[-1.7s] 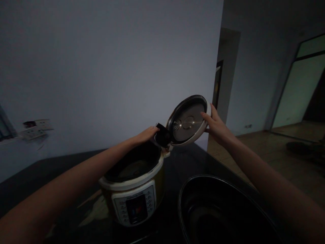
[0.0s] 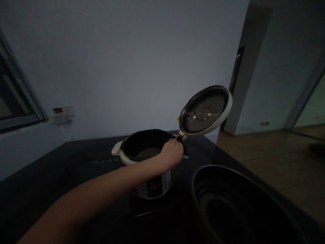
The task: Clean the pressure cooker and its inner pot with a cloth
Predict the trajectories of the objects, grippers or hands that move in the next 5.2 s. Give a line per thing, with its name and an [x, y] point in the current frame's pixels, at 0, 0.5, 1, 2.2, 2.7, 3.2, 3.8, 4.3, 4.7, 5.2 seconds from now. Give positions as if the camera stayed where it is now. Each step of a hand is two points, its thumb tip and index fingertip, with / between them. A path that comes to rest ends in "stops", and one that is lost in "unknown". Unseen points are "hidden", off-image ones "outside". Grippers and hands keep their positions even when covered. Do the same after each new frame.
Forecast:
black cloth: [179, 141] [157, 167] [123, 167] [117, 145] [130, 132] [149, 126] [162, 128] [156, 125] [163, 126] [112, 140]
left hand: [179, 150]/[180, 144] [155, 178]/[168, 166] [129, 177]/[127, 161] [117, 146]/[121, 147] [129, 129]/[133, 134] [149, 124]/[150, 129] [163, 127]/[161, 132] [160, 126]/[159, 124] [166, 124]/[165, 129] [105, 132]/[117, 128]

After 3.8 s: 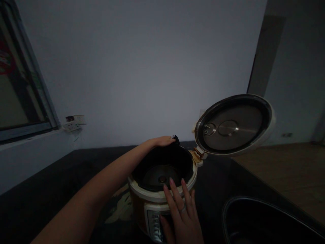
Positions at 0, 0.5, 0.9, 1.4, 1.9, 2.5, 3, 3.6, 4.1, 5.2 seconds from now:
black cloth: [175, 141] [167, 137] [177, 139] [120, 159] [148, 208] [183, 194] [189, 216] [183, 213] [174, 217] [190, 222]
left hand: [176, 140]/[173, 145] [171, 139]/[170, 135] [180, 137]/[178, 143] [113, 148]/[126, 144] [147, 239]/[160, 214] [193, 226]/[198, 204] outside/[192, 236] [185, 241]/[197, 221] outside/[188, 234] outside/[196, 240]
right hand: [167, 211]/[163, 189] [168, 210]/[163, 188] [167, 210]/[164, 187] [166, 210]/[165, 186] [184, 204]/[181, 179] [198, 202]/[191, 180] [206, 238]/[196, 207] outside outside outside

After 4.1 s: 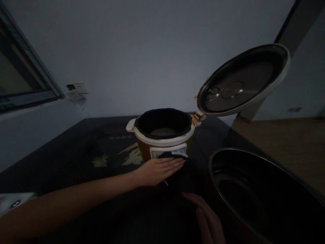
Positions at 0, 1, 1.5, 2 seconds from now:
black cloth: [173, 159] [185, 165] [157, 171] [160, 156]
left hand: [169, 174]/[182, 167] [183, 182]/[188, 174] [149, 180]/[161, 178] [152, 164]/[167, 159]
right hand: [194, 208]/[183, 198] [184, 212]/[172, 210] [180, 213]/[169, 213] [178, 211]/[168, 210]

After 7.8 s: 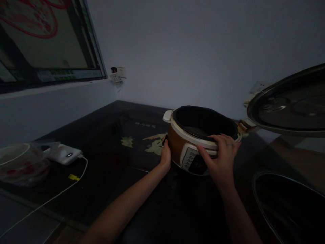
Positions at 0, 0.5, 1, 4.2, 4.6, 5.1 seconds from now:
black cloth: [166, 141] [166, 133] hidden [180, 110] hidden hidden
left hand: [167, 138]/[171, 135] [167, 131]/[169, 126] unknown

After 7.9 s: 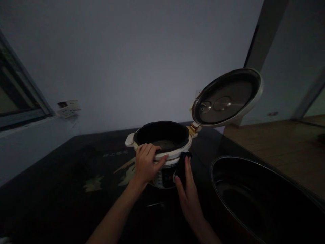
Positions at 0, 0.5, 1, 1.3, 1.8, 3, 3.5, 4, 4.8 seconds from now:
black cloth: [183, 167] [179, 170] [174, 174] [171, 175] [169, 172] [176, 171] [164, 194] [176, 170] [176, 162]
left hand: [165, 153]/[161, 151] [162, 154]/[158, 151] [155, 158]/[153, 155] [153, 159]/[150, 157] [146, 160]/[144, 157] [152, 164]/[158, 155] [152, 165]/[159, 155] stops
right hand: [177, 175]/[185, 158] [171, 179]/[182, 159] [165, 188]/[178, 164] [162, 192]/[175, 166] [159, 184]/[170, 160] [170, 180]/[176, 164] [168, 194]/[172, 183] [172, 177]/[174, 162] [173, 168]/[175, 154]

